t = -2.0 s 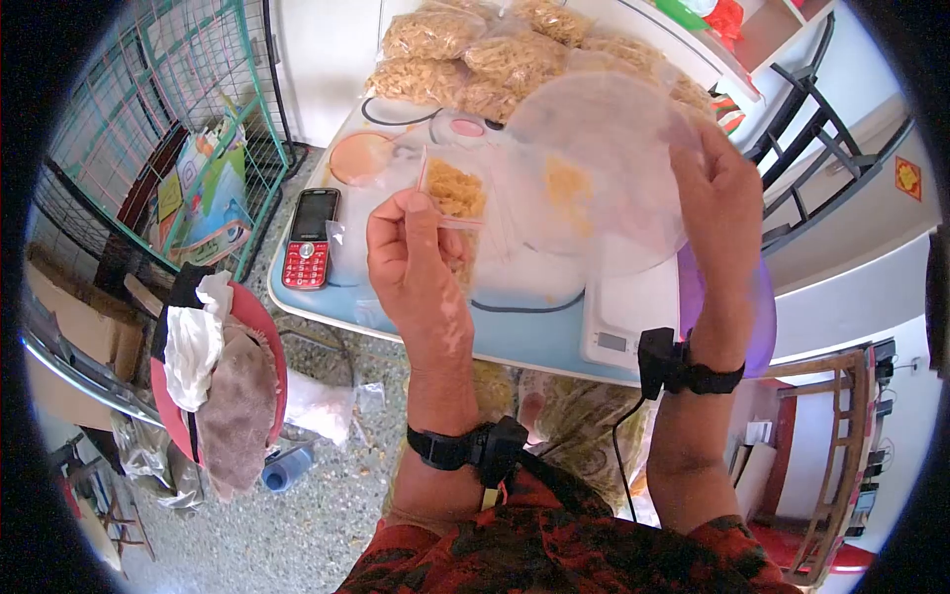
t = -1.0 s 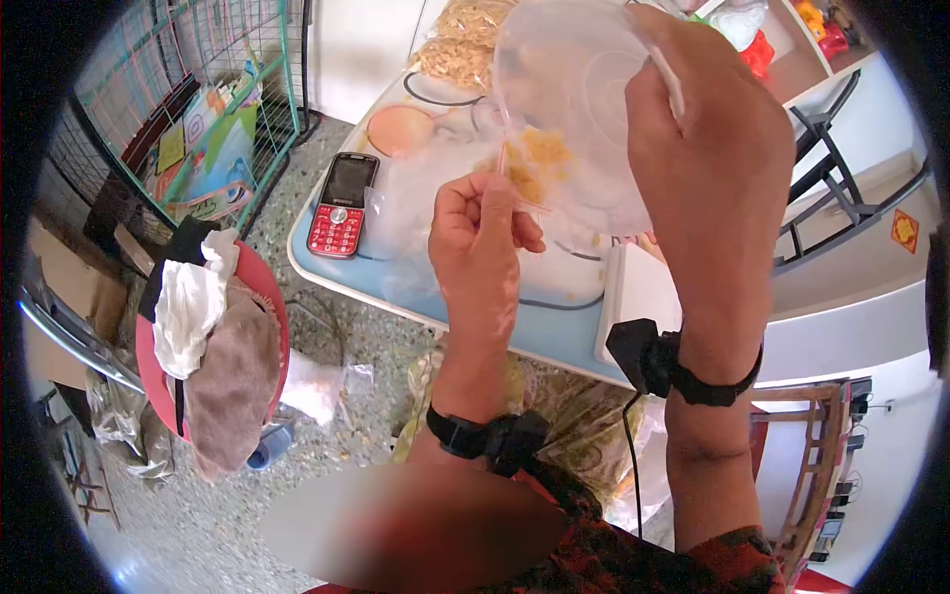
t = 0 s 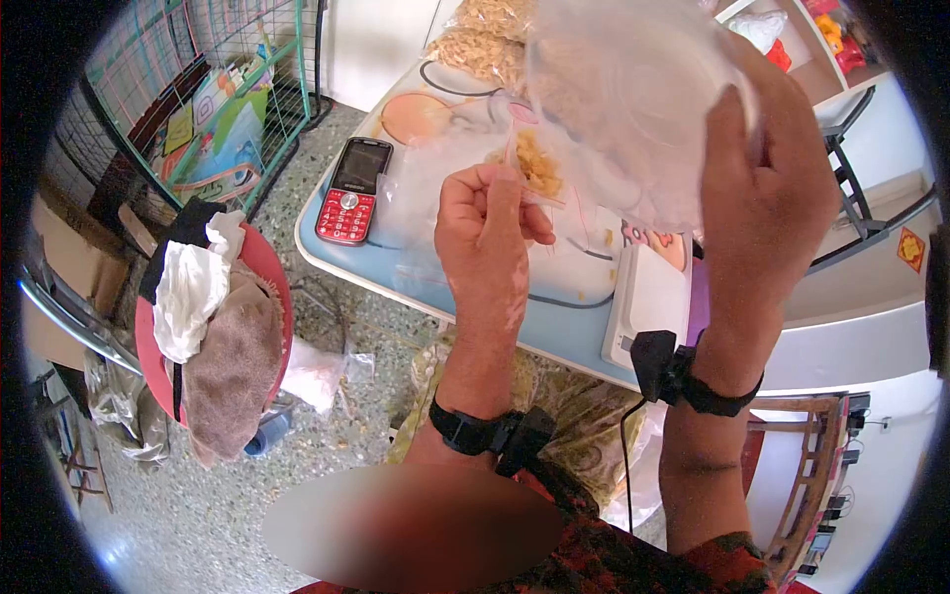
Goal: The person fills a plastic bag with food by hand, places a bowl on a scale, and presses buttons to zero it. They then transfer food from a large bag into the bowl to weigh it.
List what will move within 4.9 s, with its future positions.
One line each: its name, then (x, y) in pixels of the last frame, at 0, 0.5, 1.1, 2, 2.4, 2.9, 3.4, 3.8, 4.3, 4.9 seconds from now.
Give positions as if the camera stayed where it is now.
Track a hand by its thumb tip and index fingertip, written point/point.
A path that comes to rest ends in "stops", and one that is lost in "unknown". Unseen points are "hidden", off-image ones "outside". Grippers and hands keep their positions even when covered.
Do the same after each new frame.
clear plastic bowl: (638, 107) (616, 205) (587, 214) (588, 249) stops
zip bag of dried yellow food: (531, 178) (520, 188) (526, 192) (547, 198) (540, 183) (536, 199) (543, 218) (562, 216) (550, 223) (574, 224)
left hand: (507, 168)/(510, 176) (483, 176)/(477, 163) (480, 178)/(476, 159) (480, 158)/(468, 145) (502, 169)/(487, 152) (482, 158)/(470, 142) (512, 167)/(500, 150) (501, 162)/(488, 142) (514, 157)/(497, 136) (570, 184)/(565, 188)
right hand: (739, 101)/(731, 51) (698, 204)/(695, 171) (638, 181)/(640, 176) (615, 173)/(615, 164) (565, 240)/(535, 213) (570, 232)/(580, 213) (558, 250)/(564, 239) (585, 247)/(610, 181) (579, 234)/(584, 217) (582, 218)/(589, 183)

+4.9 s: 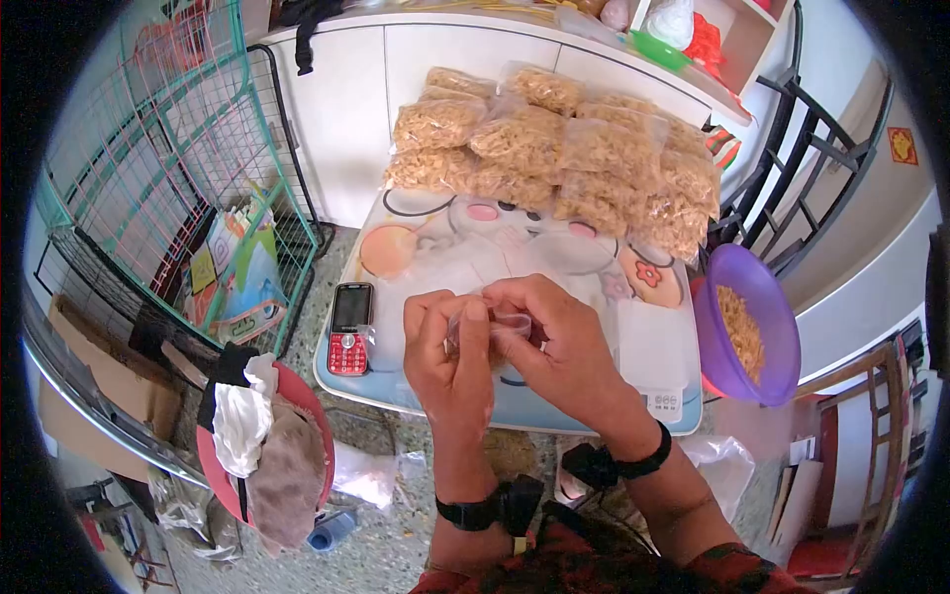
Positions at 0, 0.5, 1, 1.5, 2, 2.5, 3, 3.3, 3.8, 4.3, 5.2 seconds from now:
zip bag of dried yellow food: (493, 336) (496, 300) (512, 297) (518, 293) (517, 289) (511, 293) (531, 292) (599, 147) (569, 74) (541, 90) (535, 94)
left hand: (479, 305)/(481, 307) (448, 311)/(425, 278) (467, 319)/(421, 254) (510, 330)/(471, 270) (497, 320)/(475, 267) (468, 307)/(479, 271) (454, 301)/(480, 259) (459, 286)/(475, 254) (444, 276)/(463, 258) (453, 267)/(477, 256) (455, 267)/(478, 258)
right hand: (498, 328)/(498, 296) (541, 285)/(548, 280) (614, 252)/(606, 264) (608, 260)/(594, 255) (589, 296)/(595, 231) (573, 297)/(570, 250) (604, 255)/(596, 252) (668, 129)/(659, 133) (609, 63)/(609, 65) (567, 93)/(571, 85) (549, 104)/(536, 70)

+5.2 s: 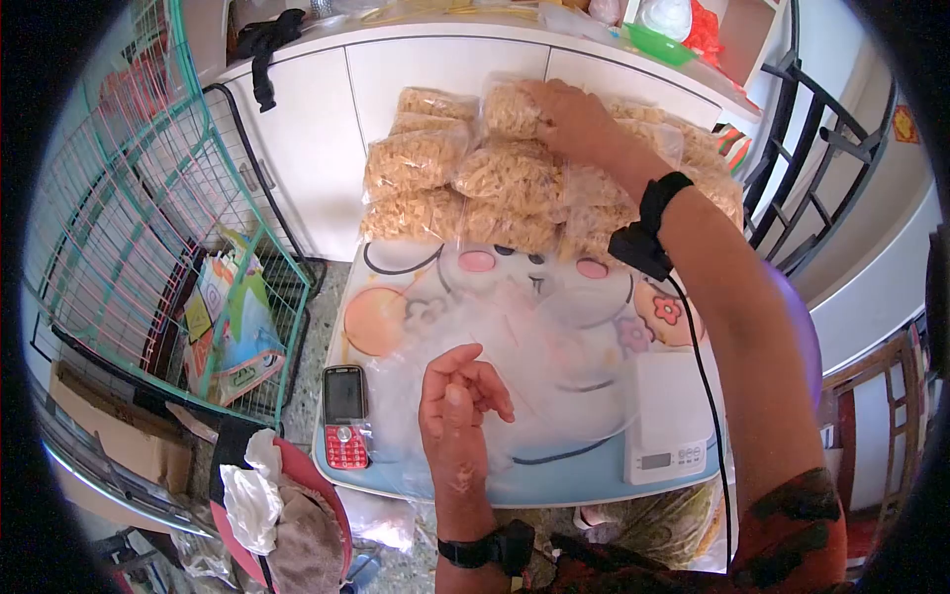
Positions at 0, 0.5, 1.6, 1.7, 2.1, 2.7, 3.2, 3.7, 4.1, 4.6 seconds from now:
left hand: (447, 384)/(476, 350) (449, 385)/(477, 350) (433, 384)/(465, 355) (433, 386)/(464, 357) (452, 381)/(470, 365) (568, 470)/(566, 486) (618, 474)/(605, 495) (627, 474)/(610, 487) (631, 476)/(614, 489) (623, 470)/(610, 480)
right hand: (544, 124)/(524, 84) (546, 141)/(526, 96) (791, 247)/(769, 237) (811, 352)/(798, 333) (745, 501)/(737, 512) (673, 523)/(674, 524) (685, 504)/(683, 507) stops

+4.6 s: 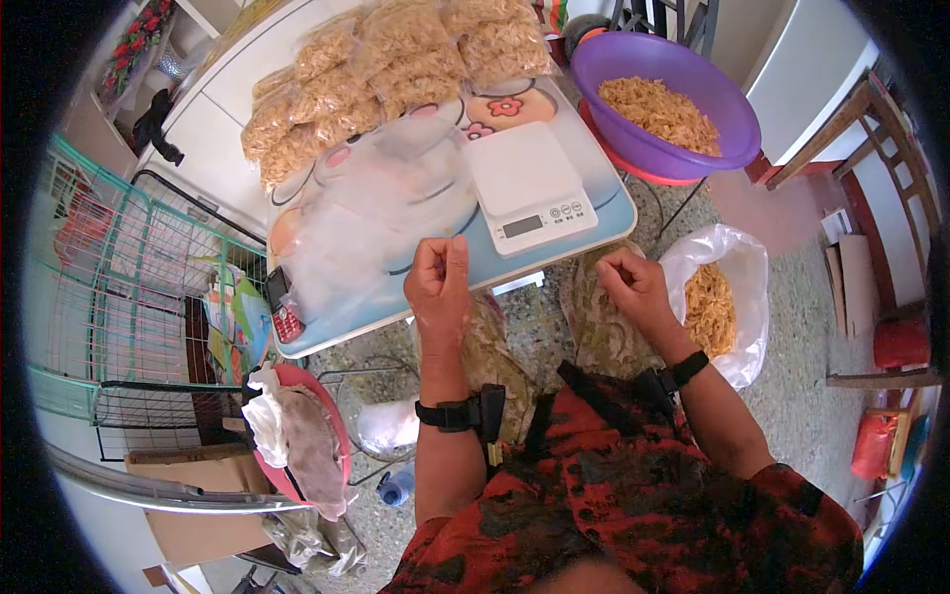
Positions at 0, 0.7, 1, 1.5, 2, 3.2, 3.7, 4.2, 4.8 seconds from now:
clear plastic bowl: (407, 181) (407, 181) (409, 180) (405, 151) (505, 138) (522, 150) (522, 150) (512, 144) (515, 145)
left hand: (456, 239)/(458, 255) (385, 228)/(390, 236) (387, 209)/(390, 224) (379, 196)/(389, 210) (463, 171)/(472, 187) (457, 175)/(468, 193) (454, 174)/(468, 191) (446, 176)/(466, 188) (443, 177)/(464, 197)

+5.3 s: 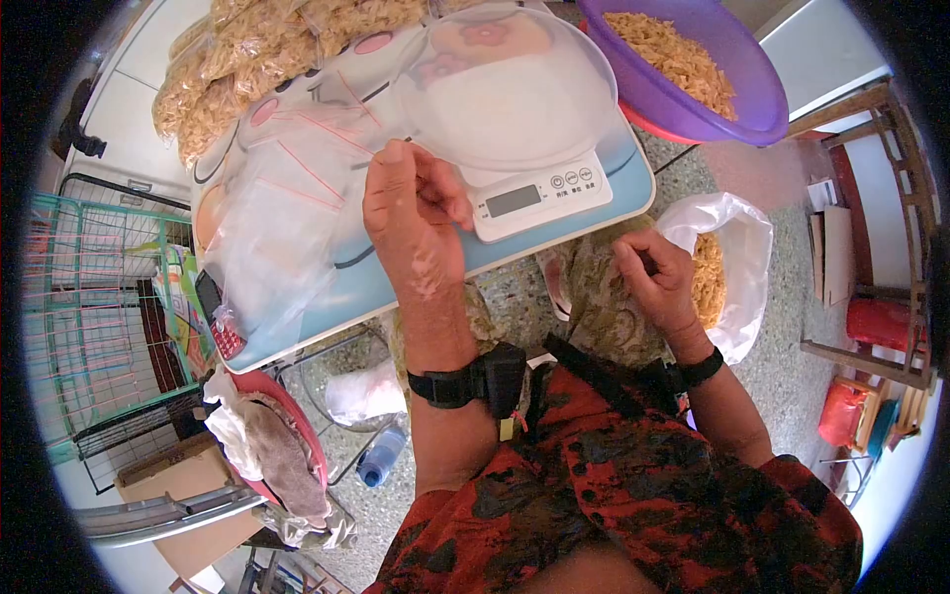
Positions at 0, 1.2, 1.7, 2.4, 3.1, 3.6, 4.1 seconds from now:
left hand: (383, 148)/(422, 162) (347, 162)/(386, 150) (360, 154)/(406, 150) stops

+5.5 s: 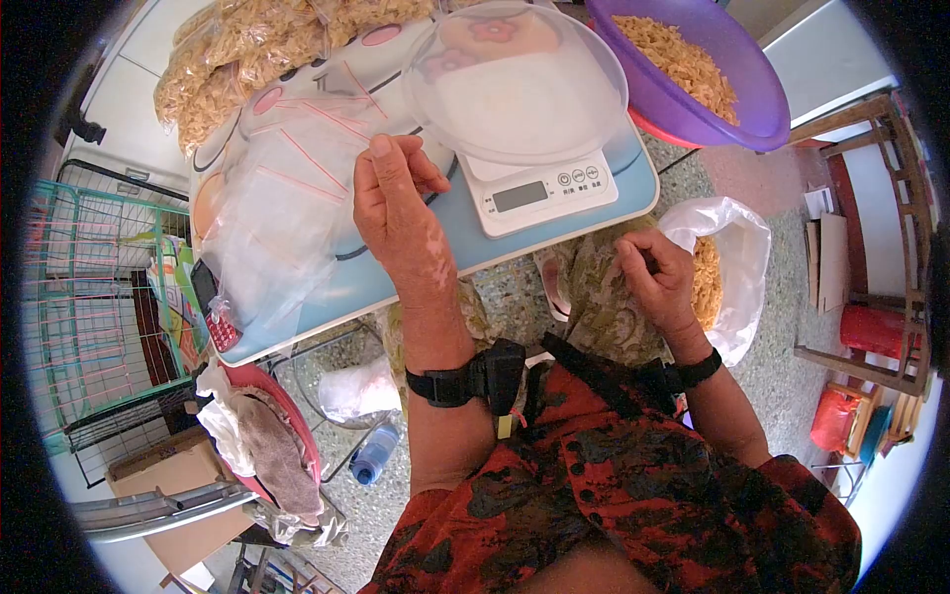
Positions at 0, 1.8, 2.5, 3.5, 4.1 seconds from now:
pile of empty clear zip bags: (282, 212) (282, 212) (282, 212) (282, 212) (289, 186)

